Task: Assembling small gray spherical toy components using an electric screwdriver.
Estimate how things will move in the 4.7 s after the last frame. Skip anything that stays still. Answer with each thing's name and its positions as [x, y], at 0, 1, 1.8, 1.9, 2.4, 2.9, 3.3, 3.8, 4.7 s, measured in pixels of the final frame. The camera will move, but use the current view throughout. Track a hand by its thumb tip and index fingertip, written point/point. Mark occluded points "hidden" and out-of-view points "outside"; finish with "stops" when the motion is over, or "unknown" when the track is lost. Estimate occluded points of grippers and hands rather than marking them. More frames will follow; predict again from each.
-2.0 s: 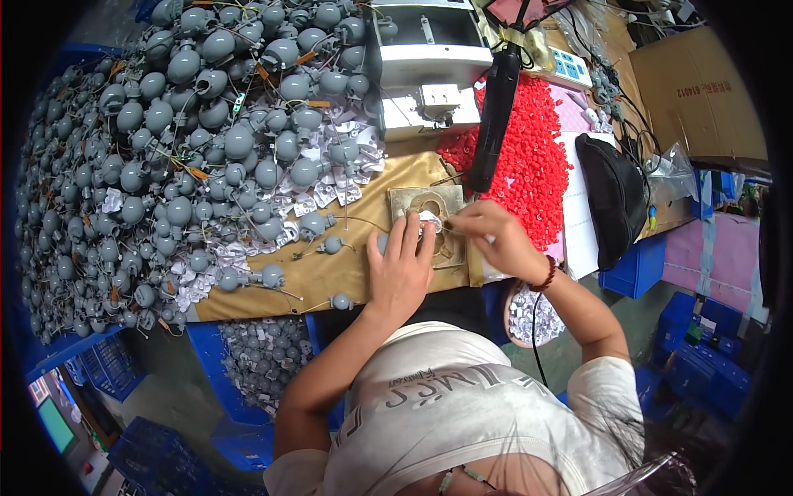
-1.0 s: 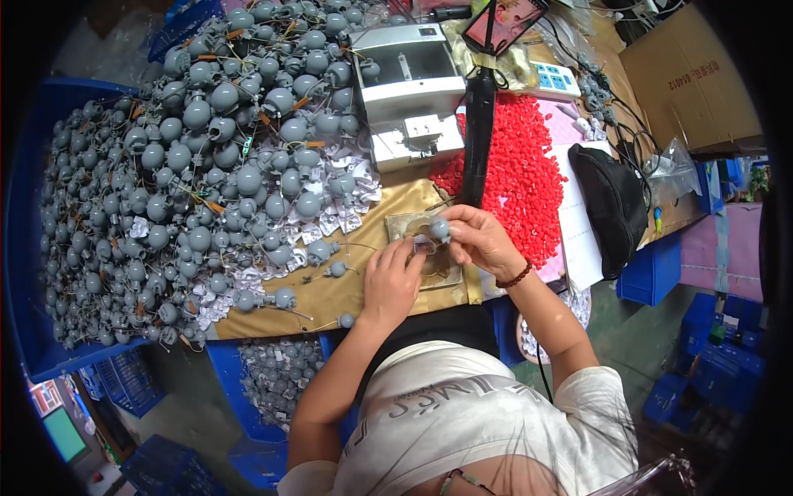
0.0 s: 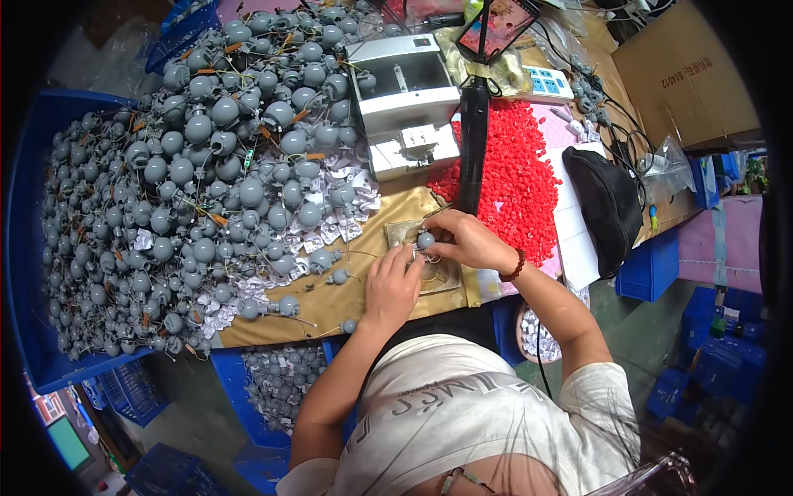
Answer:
black electric screwdriver: [473, 146] [474, 140] [431, 61] [421, 59] [478, 203] [480, 224] [485, 277] [476, 299] [474, 155]
left hand: [412, 276]/[420, 260] [420, 260]/[423, 237] [421, 261]/[422, 239] [422, 261]/[422, 239] [420, 260]/[420, 238] [422, 260]/[422, 236] [426, 265]/[424, 236] [419, 263]/[421, 239] [424, 262]/[420, 245]
right hand: [431, 251]/[427, 226] [460, 162]/[482, 131] [391, 104]/[399, 63] [390, 118]/[395, 78] [425, 236]/[431, 174] [426, 251]/[430, 198] [427, 280]/[442, 246] [420, 282]/[428, 264] [455, 220]/[460, 200]

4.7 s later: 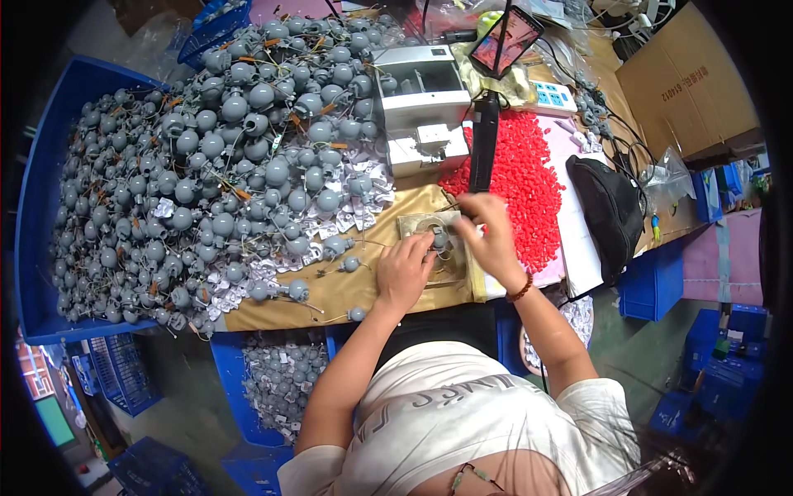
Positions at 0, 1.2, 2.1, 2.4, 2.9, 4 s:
gray ball toy component with wire: [336, 247] [336, 247] [336, 247] [336, 247] [336, 247] [428, 299]
small red plastic piece: hidden hidden [469, 233] [443, 246] hidden [430, 245]
left hand: [432, 256]/[429, 239] [236, 312]/[227, 301] [449, 262]/[445, 241] [429, 258]/[428, 239] [327, 273]/[324, 261] [434, 304]/[428, 276]
right hand: [463, 214]/[468, 195] [514, 217]/[513, 214] [479, 242]/[472, 232] [446, 253]/[448, 246] [441, 259]/[434, 245] [455, 277]/[440, 260]

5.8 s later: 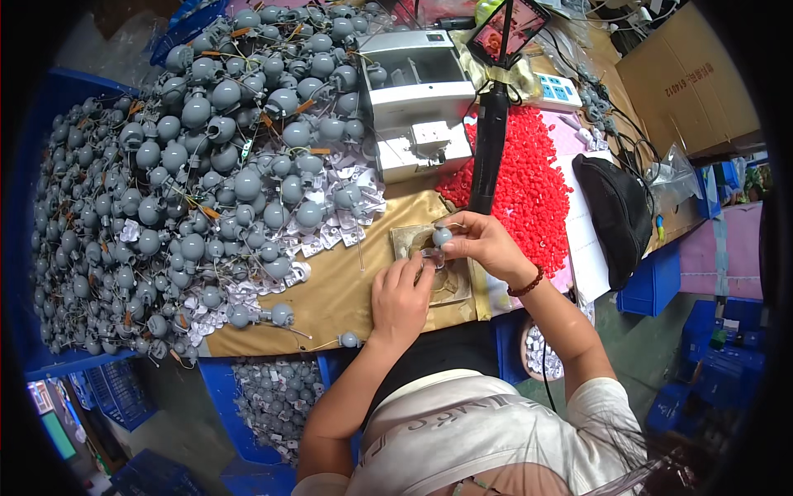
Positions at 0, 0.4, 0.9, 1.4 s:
black electric screwdriver: [488, 149] [488, 149] [488, 149] [570, 146]
left hand: [419, 288]/[430, 266] [419, 287]/[427, 270] [428, 271]/[426, 246] [426, 271]/[425, 247]
right hand: [444, 249]/[437, 228] [433, 260]/[441, 243] [445, 246]/[455, 210] [491, 157]/[536, 118]

